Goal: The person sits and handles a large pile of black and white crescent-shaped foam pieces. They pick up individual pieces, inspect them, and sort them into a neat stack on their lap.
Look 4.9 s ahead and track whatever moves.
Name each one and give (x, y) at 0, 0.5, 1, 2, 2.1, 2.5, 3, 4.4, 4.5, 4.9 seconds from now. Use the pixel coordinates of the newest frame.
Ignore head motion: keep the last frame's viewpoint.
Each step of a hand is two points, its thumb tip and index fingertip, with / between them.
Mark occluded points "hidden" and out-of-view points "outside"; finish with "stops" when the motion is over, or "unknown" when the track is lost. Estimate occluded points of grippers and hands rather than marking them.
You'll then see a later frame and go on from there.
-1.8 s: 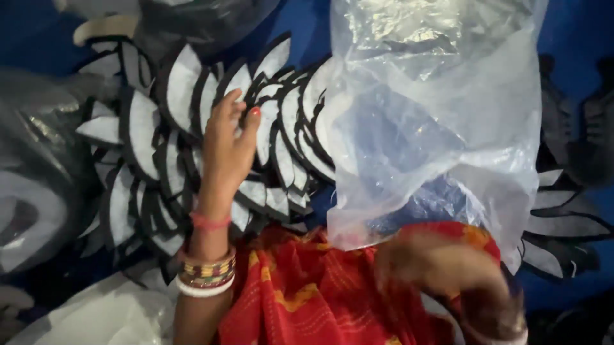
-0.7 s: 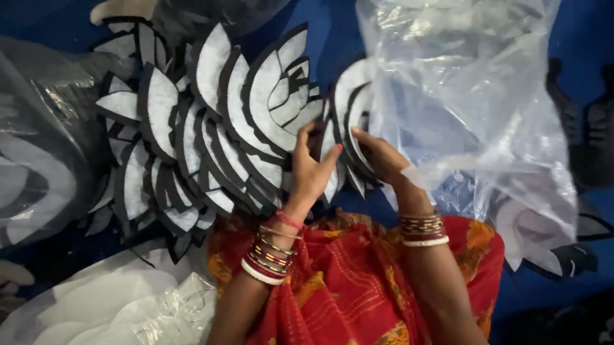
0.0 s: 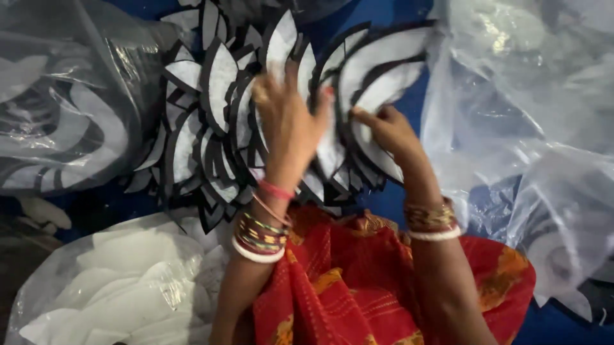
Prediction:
clear plastic bag: (523, 129) (523, 129) (523, 129) (523, 129) (523, 129) (523, 129) (523, 129) (523, 129) (588, 112) (600, 153)
stack of black and white foam crescents: (369, 103) (357, 108) (361, 106) (368, 121) (364, 120) (377, 137) (299, 132) (434, 273) (462, 248) (503, 66)
left hand: (328, 92)/(291, 68) (342, 114)/(319, 65) (337, 99)/(279, 64) (357, 127)/(311, 104) (359, 135)/(322, 112) (349, 161)/(340, 124) (261, 136)/(283, 125) (460, 156)/(469, 111) (489, 152)/(503, 127) (555, 320)/(599, 286)
right hand: (360, 107)/(371, 126) (346, 119)/(359, 136) (354, 131)/(351, 134) (366, 146)/(357, 137) (366, 147)/(359, 135) (361, 163)/(369, 141) (309, 187)/(329, 151) (444, 301)/(418, 290) (498, 288)/(459, 256) (457, 222)/(436, 227)

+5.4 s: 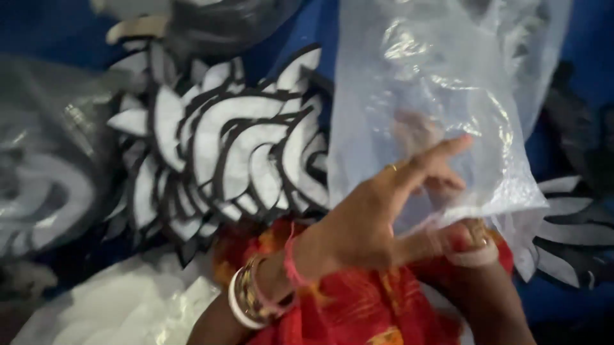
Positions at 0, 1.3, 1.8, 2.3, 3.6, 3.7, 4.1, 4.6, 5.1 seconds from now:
clear plastic bag: (441, 110) (406, 123) stops
stack of black and white foam crescents: hidden (311, 150) (311, 150) (314, 153) (277, 149) (270, 148) (272, 151) (290, 175) (294, 185)
left hand: (467, 247)/(462, 138) (247, 147)/(212, 120) (250, 147)/(217, 125) (262, 152)/(220, 126) (260, 149)/(243, 133) (250, 146)/(243, 135) (258, 154)/(259, 139) (324, 171)/(298, 118) (314, 168)/(290, 126)
right hand: (382, 257)/(372, 250) (380, 145)/(383, 129) (344, 103)/(346, 98) (310, 159)/(330, 164) (274, 154)/(291, 164) (269, 144)/(283, 158) (274, 161)/(273, 157) (287, 213)/(294, 169) (291, 230)/(293, 199)

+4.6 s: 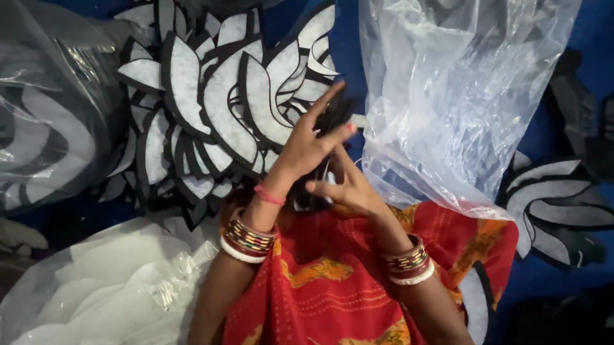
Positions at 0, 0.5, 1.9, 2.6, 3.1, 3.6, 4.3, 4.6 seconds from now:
stack of black and white foam crescents: (326, 144) (326, 155) (235, 81) (261, 86) (279, 99) (307, 102) (319, 130) (301, 133)
left hand: (359, 142)/(334, 79) (344, 138)/(320, 88) (190, 101)/(159, 71) (218, 119)/(175, 71) (217, 115)/(174, 72) (274, 67)/(266, 37) (263, 118)/(229, 100) (281, 120)/(258, 102)
right hand: (310, 185)/(317, 138) (311, 203)/(312, 170) (229, 121)/(262, 94) (234, 98)/(281, 93) (267, 133)/(294, 103) (289, 103)/(299, 96) (299, 136)/(321, 131) (284, 136)/(300, 125)

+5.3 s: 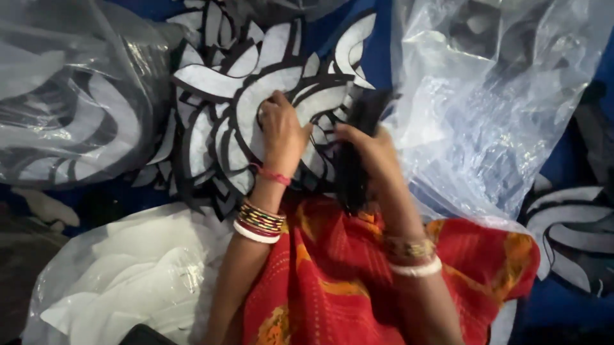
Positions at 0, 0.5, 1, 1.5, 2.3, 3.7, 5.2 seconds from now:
clear plastic bag: (489, 110) (489, 110) (489, 110) (489, 110) (527, 83) (447, 84) (447, 84)
stack of black and white foam crescents: (357, 144) (376, 137) (419, 174) (399, 262) (451, 193) hidden hidden
stack of black and white foam crescents: hidden hidden hidden hidden hidden (242, 76) (226, 125)
left hand: (313, 125)/(280, 97) (375, 155)/(375, 136) (383, 177)/(388, 151) (419, 148)/(419, 110) (476, 109)/(458, 106) (293, 111)/(276, 83) (225, 132)/(215, 121)
right hand: (342, 128)/(344, 133) (422, 109)/(366, 109) (409, 211)/(397, 205) (415, 273)/(386, 268) (484, 169)/(453, 170) (373, 241)/(369, 241) (248, 147)/(223, 96)

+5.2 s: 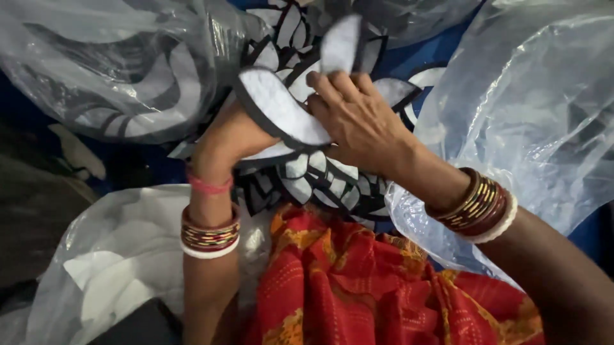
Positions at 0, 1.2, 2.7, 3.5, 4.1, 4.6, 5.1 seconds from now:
stack of black and white foam crescents: (302, 115) (331, 120) (342, 120) (316, 121) (385, 159) (315, 140) (341, 136)
left hand: (291, 123)/(284, 110) (270, 105)/(264, 114) (309, 130)/(300, 127) (295, 119)/(309, 112) unknown
right hand: (314, 141)/(311, 87) (305, 131)/(338, 137) (322, 120)/(353, 135) (306, 162)/(313, 137) (352, 154)/(384, 134) (291, 164)/(316, 125) (318, 196)/(333, 165)

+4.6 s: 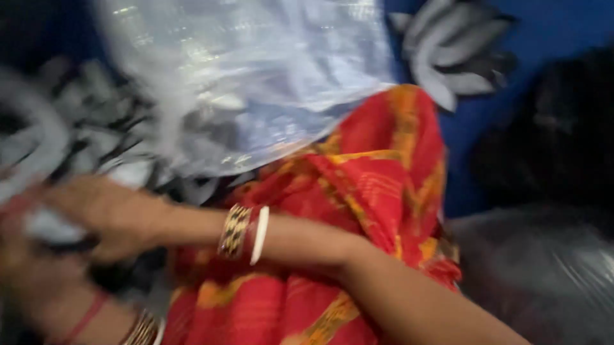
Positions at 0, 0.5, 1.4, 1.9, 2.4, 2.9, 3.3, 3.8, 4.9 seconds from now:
stack of black and white foam crescents: (53, 228) (28, 230) outside outside outside outside outside outside outside
black and white foam crescent: hidden hidden (49, 150) outside hidden hidden hidden hidden hidden
black and white foam crescent: hidden hidden hidden hidden hidden hidden hidden (81, 235) (51, 193)
left hand: (93, 191)/(28, 170) outside outside outside outside outside outside outside outside
right hand: (79, 259)/(43, 208) (106, 280)/(87, 239) (91, 174)/(32, 148) outside outside outside outside (74, 212)/(6, 205) (75, 168)/(50, 153)

